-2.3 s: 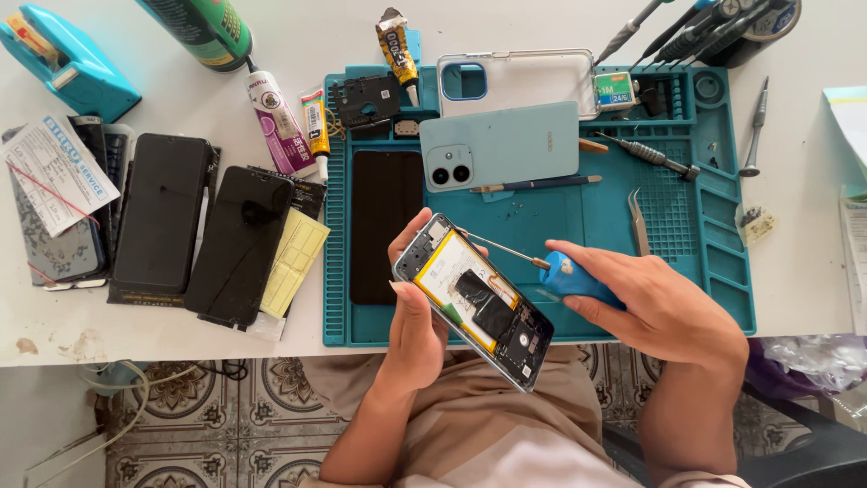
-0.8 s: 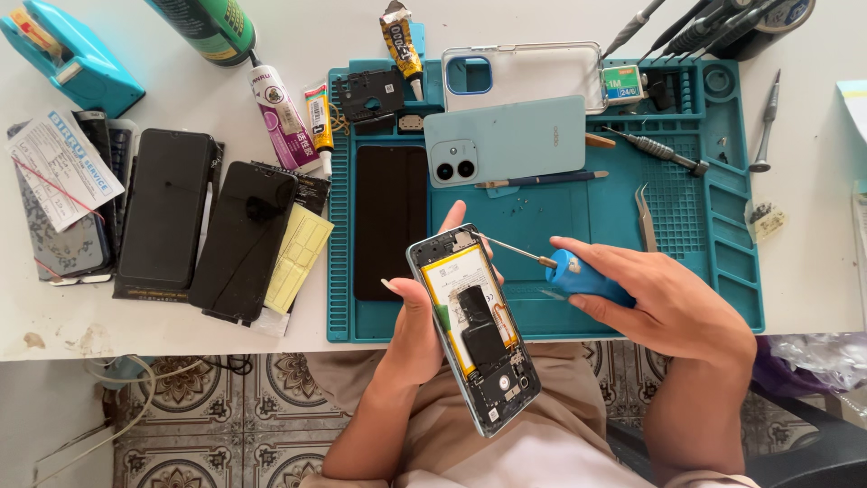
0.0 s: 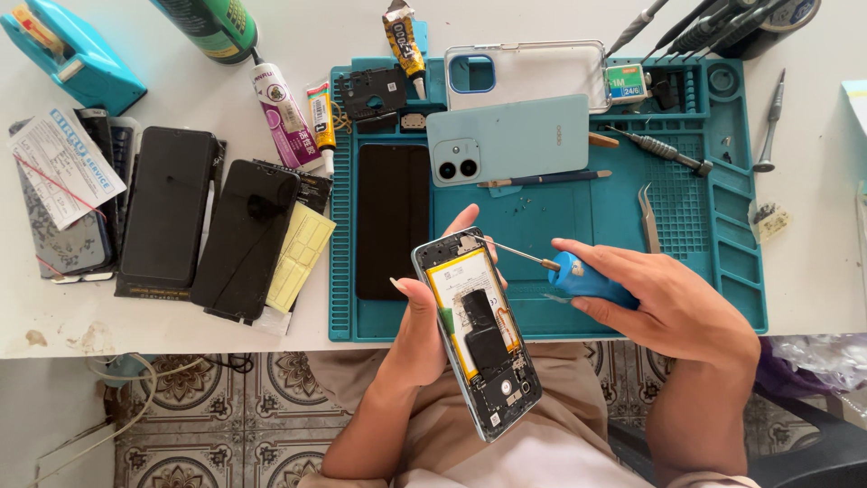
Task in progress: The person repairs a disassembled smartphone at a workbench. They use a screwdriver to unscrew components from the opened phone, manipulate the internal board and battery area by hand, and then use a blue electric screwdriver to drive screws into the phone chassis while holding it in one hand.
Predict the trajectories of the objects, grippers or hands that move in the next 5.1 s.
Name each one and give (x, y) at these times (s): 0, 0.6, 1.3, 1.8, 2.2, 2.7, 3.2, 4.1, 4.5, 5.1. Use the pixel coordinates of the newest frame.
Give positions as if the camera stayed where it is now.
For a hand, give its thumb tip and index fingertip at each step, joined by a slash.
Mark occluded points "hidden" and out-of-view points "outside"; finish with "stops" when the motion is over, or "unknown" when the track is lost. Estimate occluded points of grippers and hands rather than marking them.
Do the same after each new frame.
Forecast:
opened smartphone with exposed battery: (475, 332) (476, 341) (473, 345) (477, 347) (479, 348) (484, 356) stops
blue electric screwdriver: (591, 281) (586, 286) (579, 288) (581, 293) stops
left hand: (397, 286)/(470, 208) (405, 284)/(483, 221) (404, 276)/(485, 228) (412, 285)/(488, 232) (415, 287)/(492, 235) (432, 291)/(505, 246) (417, 287)/(502, 249) (429, 294)/(506, 248) stops
right hand: (577, 306)/(553, 237) (575, 313)/(546, 241) (566, 316)/(542, 243) (561, 321)/(541, 251) (554, 324)/(540, 252) (556, 334)/(538, 262) stops

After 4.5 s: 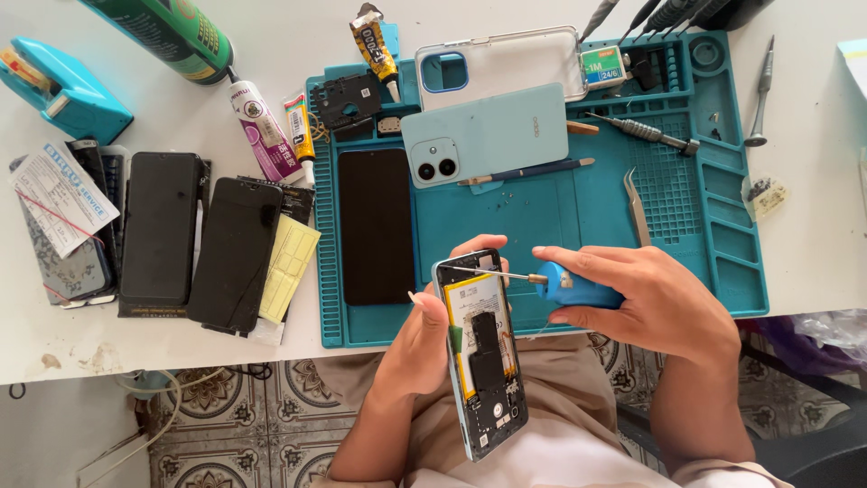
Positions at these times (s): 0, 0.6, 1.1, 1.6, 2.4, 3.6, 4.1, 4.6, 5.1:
opened smartphone with exposed battery: (480, 352) (480, 350) (478, 350) (477, 348) (478, 350) (476, 348) (468, 341) stops
blue electric screwdriver: (580, 289) (578, 290) (575, 291) (576, 288) (576, 293) (578, 301) stops
left hand: (419, 297)/(499, 244) (416, 295)/(497, 244) (410, 294)/(494, 243) (405, 291)/(492, 238) (409, 294)/(495, 245) (401, 302)/(492, 241) (380, 305)/(482, 231) stops
right hand: (558, 326)/(535, 251) (557, 327)/(531, 254) (553, 328)/(529, 255) (553, 325)/(528, 251) (552, 329)/(527, 255) (552, 339)/(526, 264) (554, 342)/(523, 270) stops

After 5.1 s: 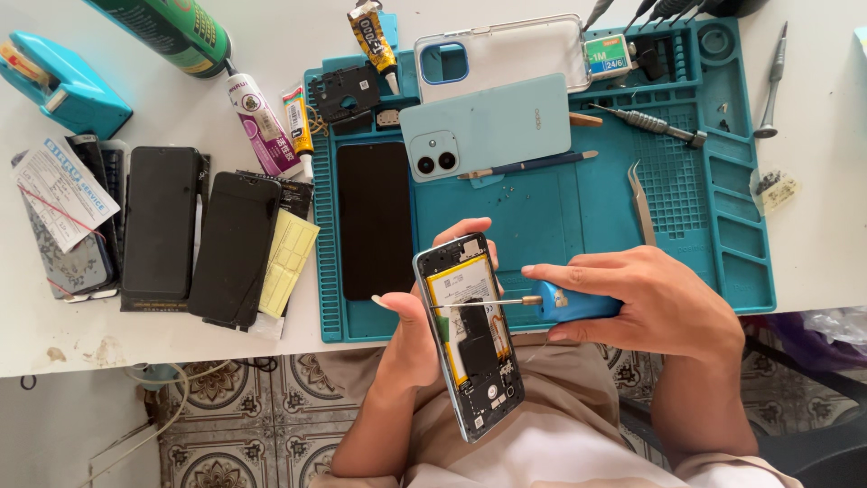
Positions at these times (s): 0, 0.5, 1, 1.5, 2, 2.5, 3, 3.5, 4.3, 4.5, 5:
right hand: (558, 341)/(524, 268) (560, 342)/(527, 269) (560, 342)/(525, 271) (559, 342)/(526, 269) (578, 329)/(525, 269) (580, 332)/(526, 270) (580, 330)/(527, 268) (580, 334)/(524, 277) stops

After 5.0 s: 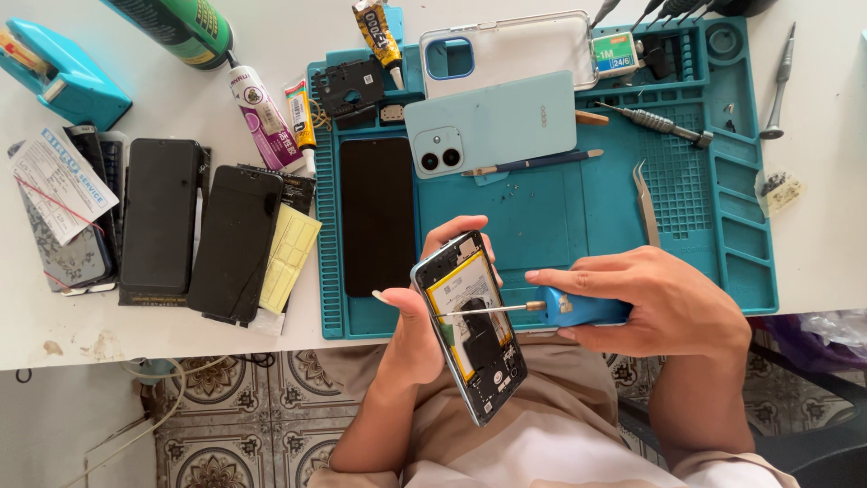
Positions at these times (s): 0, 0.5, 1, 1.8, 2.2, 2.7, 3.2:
opened smartphone with exposed battery: (469, 325) (470, 323) (412, 222) (421, 219) (446, 216) (443, 219) (495, 202)
blue electric screwdriver: (585, 308) (588, 307) (611, 268) (614, 278) (619, 266) (634, 268) (553, 273)
left hand: (382, 295)/(479, 221) (381, 296)/(473, 220) (389, 271)/(332, 246) (382, 259)/(361, 227) (430, 251)/(369, 206) (416, 255)/(390, 223) (484, 253)/(467, 212)
right hand: (578, 336)/(529, 276) (581, 334)/(535, 271) (593, 293)/(581, 222) (601, 303)/(568, 224) (605, 290)/(596, 215) (614, 302)/(599, 226) (542, 297)/(523, 226)

